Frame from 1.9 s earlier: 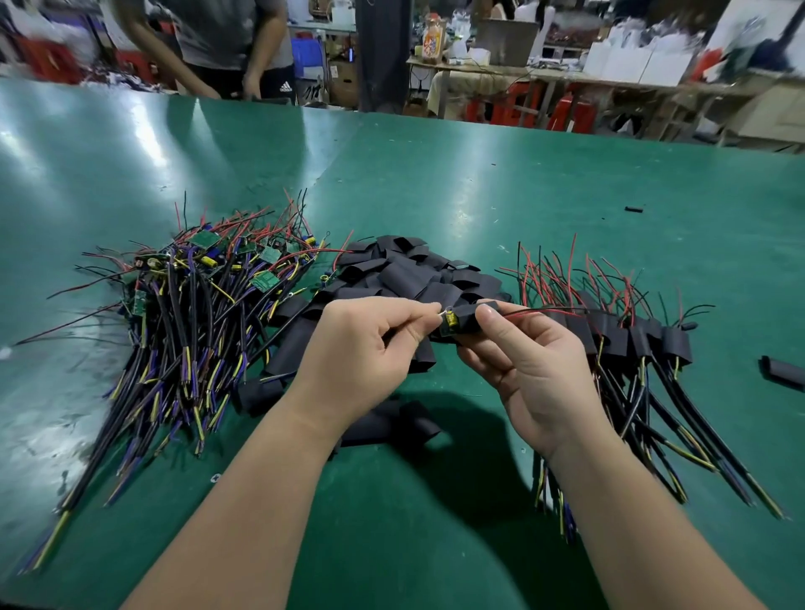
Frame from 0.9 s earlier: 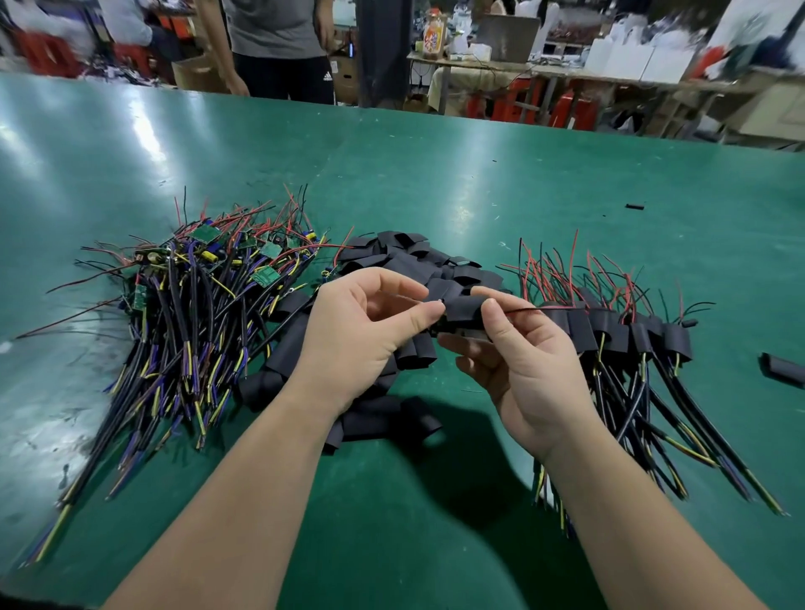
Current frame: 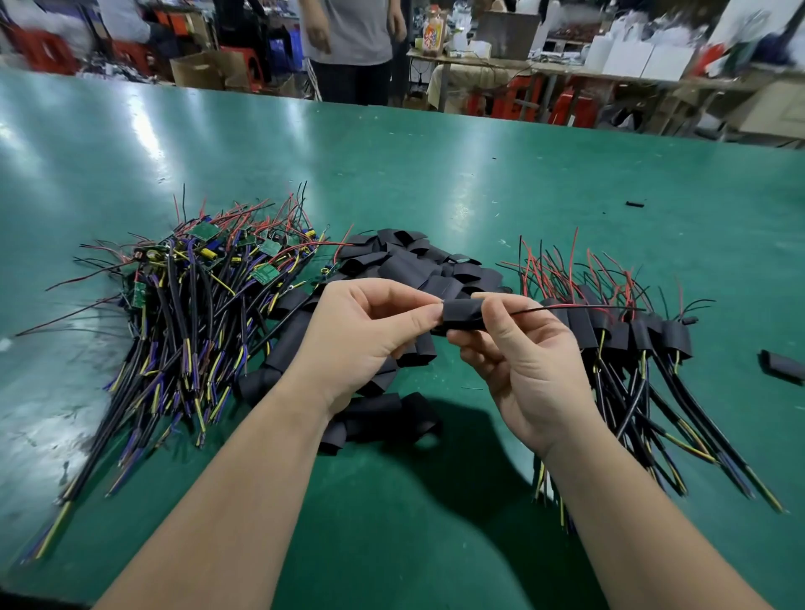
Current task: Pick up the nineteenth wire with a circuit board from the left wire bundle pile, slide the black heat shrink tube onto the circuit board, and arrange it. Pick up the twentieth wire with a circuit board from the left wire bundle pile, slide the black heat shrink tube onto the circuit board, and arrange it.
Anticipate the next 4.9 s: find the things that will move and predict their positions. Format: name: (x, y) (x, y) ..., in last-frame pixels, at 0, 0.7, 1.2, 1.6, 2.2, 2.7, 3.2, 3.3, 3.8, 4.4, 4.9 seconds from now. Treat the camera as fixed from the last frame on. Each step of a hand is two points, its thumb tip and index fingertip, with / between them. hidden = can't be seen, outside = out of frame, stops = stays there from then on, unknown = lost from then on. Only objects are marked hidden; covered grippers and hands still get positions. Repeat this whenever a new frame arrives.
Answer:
wire with circuit board: (453, 314) (456, 303) (580, 282) (593, 295) (613, 317) stops
black heat shrink tube: (463, 313) (466, 300) (580, 272) (609, 307) stops
wire with circuit board: hidden hidden hidden hidden hidden hidden (302, 247) (333, 226) (481, 312) (475, 323) (476, 320)
left hand: (439, 310)/(440, 309) (435, 301)/(437, 299) (320, 275)/(333, 272) (292, 311)/(288, 289) (259, 305)/(263, 281) (251, 296)/(244, 290) (288, 255)/(277, 260) (311, 239)/(302, 240) (454, 343)/(446, 285) (448, 344)/(430, 340) (442, 337)/(432, 328)
right hand: (486, 307)/(474, 306) (490, 300)/(468, 270) (595, 262)/(615, 268) (519, 321)/(509, 309) (500, 344)/(504, 317) (493, 343)/(489, 321) (483, 339)/(472, 327) (479, 335)/(466, 332) (476, 314)/(477, 302) (476, 309)/(478, 312) (449, 326)/(465, 316)

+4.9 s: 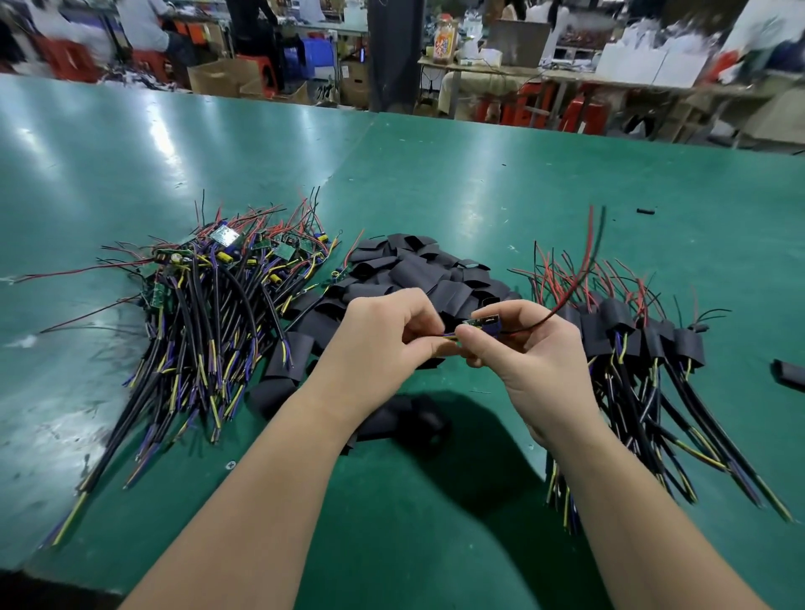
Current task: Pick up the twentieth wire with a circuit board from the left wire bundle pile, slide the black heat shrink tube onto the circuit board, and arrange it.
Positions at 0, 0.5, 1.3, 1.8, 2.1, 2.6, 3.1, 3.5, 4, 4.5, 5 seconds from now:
wire with circuit board: (483, 326) (486, 330) (432, 310) (415, 305) (449, 326) (456, 336) (456, 359) (446, 319) (465, 320) (468, 324) (545, 281)
black heat shrink tube: (384, 420) (384, 420) (384, 425) (452, 343) (628, 271) (608, 292) (594, 293) (579, 286) (495, 311) (473, 322) (551, 277)
left hand: (449, 342)/(439, 333) (460, 340)/(454, 359) (414, 315)/(417, 330) (399, 309)/(401, 323) (424, 330)/(423, 346) (424, 338)/(428, 352) (431, 358)/(429, 367) (422, 323)/(423, 336) (442, 328)/(445, 340) (443, 331)/(442, 343) (422, 278)/(421, 294)
right hand: (456, 331)/(472, 322) (467, 335)/(469, 328) (384, 437)/(372, 402) (439, 363)/(435, 320) (627, 269)/(681, 240) (614, 276)/(605, 287) (605, 272)/(578, 286) (589, 278)/(569, 275) (490, 324)/(502, 303) (468, 344)/(475, 284) (554, 292)/(552, 284)

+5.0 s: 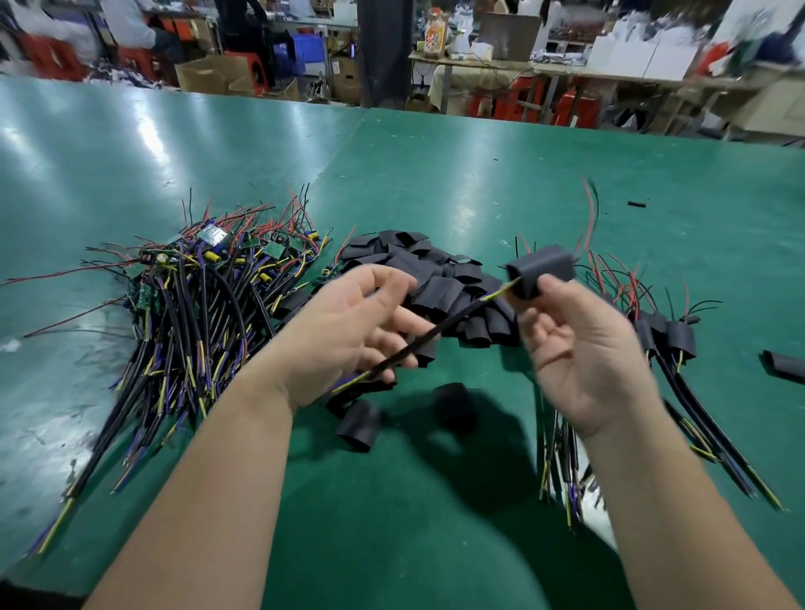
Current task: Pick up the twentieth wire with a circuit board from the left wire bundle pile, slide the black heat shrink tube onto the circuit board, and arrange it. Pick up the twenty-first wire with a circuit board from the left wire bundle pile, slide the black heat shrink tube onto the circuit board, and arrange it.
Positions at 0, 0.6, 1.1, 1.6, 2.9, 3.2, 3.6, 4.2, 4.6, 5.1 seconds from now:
wire with circuit board: (535, 274) (561, 295) (585, 313) stops
black heat shrink tube: (541, 270) (564, 289) (583, 306) stops
wire with circuit board: hidden hidden hidden (318, 275) (461, 307) (420, 259) (423, 262) (445, 315) (449, 347) (449, 322)
black heat shrink tube: hidden hidden hidden hidden hidden hidden (462, 340) (541, 313) (626, 260) (528, 289)
left hand: (410, 274)/(411, 290) (276, 308)/(292, 278) (271, 299)/(283, 283) (274, 289)/(279, 281) (441, 317)/(451, 320) (405, 277)/(412, 289) (408, 282)/(414, 285) (427, 325)/(430, 332) (434, 352)/(433, 360) (433, 336)/(432, 344)
right hand: (543, 285)/(542, 277) (539, 314)/(527, 301) (502, 320)/(490, 313) (488, 325)/(476, 320) (483, 307)/(476, 287) (426, 364)/(413, 346) (448, 353)/(461, 340) (532, 283)/(561, 292) (649, 250)/(654, 257) (534, 296)/(542, 255)

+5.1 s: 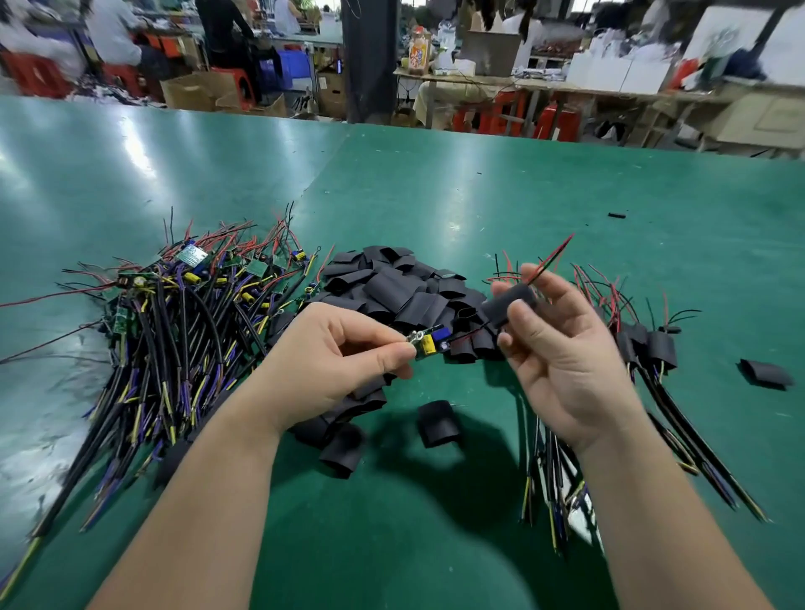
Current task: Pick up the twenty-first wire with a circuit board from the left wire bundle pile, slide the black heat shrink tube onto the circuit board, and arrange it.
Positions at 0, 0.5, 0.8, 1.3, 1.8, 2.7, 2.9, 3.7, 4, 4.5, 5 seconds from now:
wire with circuit board: (430, 341) (432, 338) (428, 340) (433, 353) (432, 353) (421, 352) (423, 355) (421, 359) (415, 358) (460, 324) (599, 305)
black heat shrink tube: (508, 306) (470, 321) (463, 331) (449, 347) (447, 348) (430, 351) (430, 354) (427, 356) (420, 355) (465, 319) (600, 301)
left hand: (414, 355)/(413, 363) (412, 355)/(421, 354) (411, 354)/(414, 357) (421, 364)/(417, 372) (420, 365)/(419, 374) (417, 366)/(405, 373) (413, 368)/(401, 380) (417, 373)/(395, 386) (409, 370)/(391, 384) (426, 342)/(413, 352) (279, 312)/(266, 287)
right hand: (513, 313)/(521, 272) (478, 320)/(460, 311) (470, 328)/(480, 331) (448, 342)/(453, 340) (460, 322)/(457, 341) (449, 334)/(424, 326) (450, 336)/(431, 339) (450, 331)/(421, 335) (439, 340)/(414, 331) (465, 319)/(460, 294) (589, 299)/(609, 286)

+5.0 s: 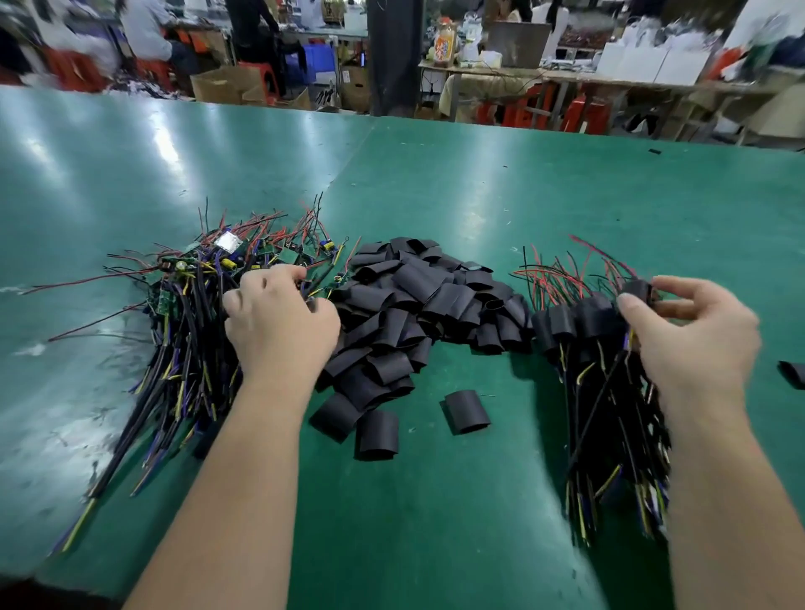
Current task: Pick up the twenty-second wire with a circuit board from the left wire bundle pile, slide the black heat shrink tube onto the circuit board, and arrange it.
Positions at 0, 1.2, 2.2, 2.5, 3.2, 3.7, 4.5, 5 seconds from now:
wire with circuit board: (633, 299) (690, 373) (690, 373) (690, 373) (690, 373) (690, 373) (690, 373) hidden
black heat shrink tube: (634, 296) (694, 373) (694, 373) (694, 373) (694, 373) (694, 373) (694, 373) hidden
wire with circuit board: hidden hidden hidden (289, 272) (473, 306) (475, 323) (442, 308) (428, 308)
black heat shrink tube: (465, 411) (465, 411) (465, 411) (465, 411) (465, 411) (465, 411) (462, 406) (495, 331)
left hand: (311, 299)/(298, 275) (268, 292)/(253, 268) (318, 301)/(296, 272) (303, 285)/(276, 250) (430, 305)/(445, 277) (459, 333)/(454, 326) (422, 316)/(431, 329) (410, 316)/(419, 328)
right hand: (622, 294)/(643, 280) (541, 344)/(532, 340) (527, 341)/(519, 339) (526, 342)/(517, 340) (500, 313)/(491, 304) (492, 309)/(481, 306) (426, 413)/(467, 394) (473, 351)/(482, 322)

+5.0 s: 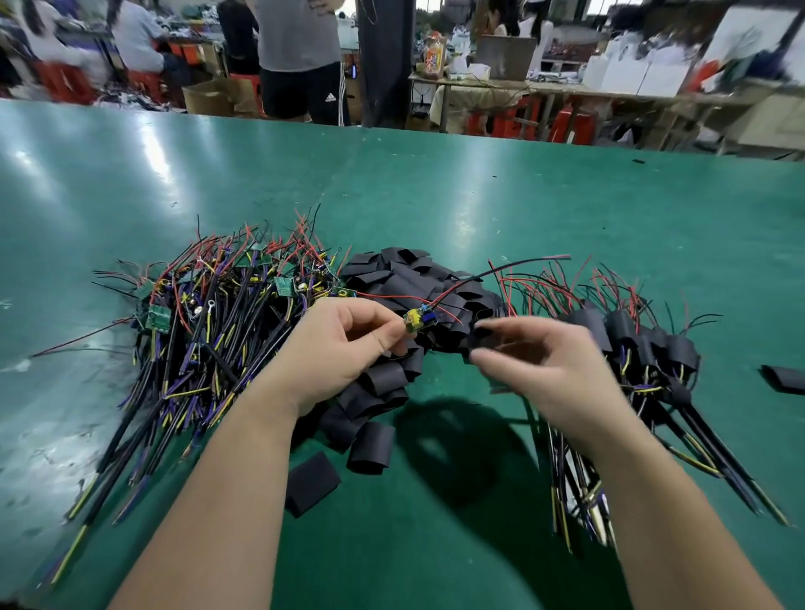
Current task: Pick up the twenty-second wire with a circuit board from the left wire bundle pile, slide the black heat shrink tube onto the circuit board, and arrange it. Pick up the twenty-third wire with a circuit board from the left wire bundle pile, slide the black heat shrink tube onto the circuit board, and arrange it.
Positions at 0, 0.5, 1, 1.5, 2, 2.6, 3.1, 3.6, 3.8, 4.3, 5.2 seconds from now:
wire with circuit board: (419, 319) (425, 326) (456, 341) (455, 339) (458, 347) (456, 349) (452, 341) (452, 331) (516, 297) (571, 332) hidden
black heat shrink tube: (484, 342) (596, 294) (487, 318) (473, 333) (473, 343) (464, 346) (457, 339) (457, 328) (519, 291) (570, 327) (588, 330)
left hand: (402, 327)/(410, 339) (412, 334)/(418, 344) (444, 347)/(449, 360) (442, 347)/(444, 357) (442, 352)/(442, 363) (447, 360)/(440, 368) (442, 344)/(431, 361) (445, 338)/(434, 364) (426, 306)/(433, 338) (319, 318)/(299, 302) (383, 260)/(385, 247)
right hand: (464, 361)/(472, 333) (620, 282)/(587, 288) (493, 330)/(487, 298) (474, 343)/(478, 324) (464, 343)/(457, 345) (464, 350)/(456, 344) (439, 362)/(444, 312) (452, 348)/(453, 317) (517, 297)/(518, 276) (570, 342)/(562, 320) (474, 340)/(463, 311)

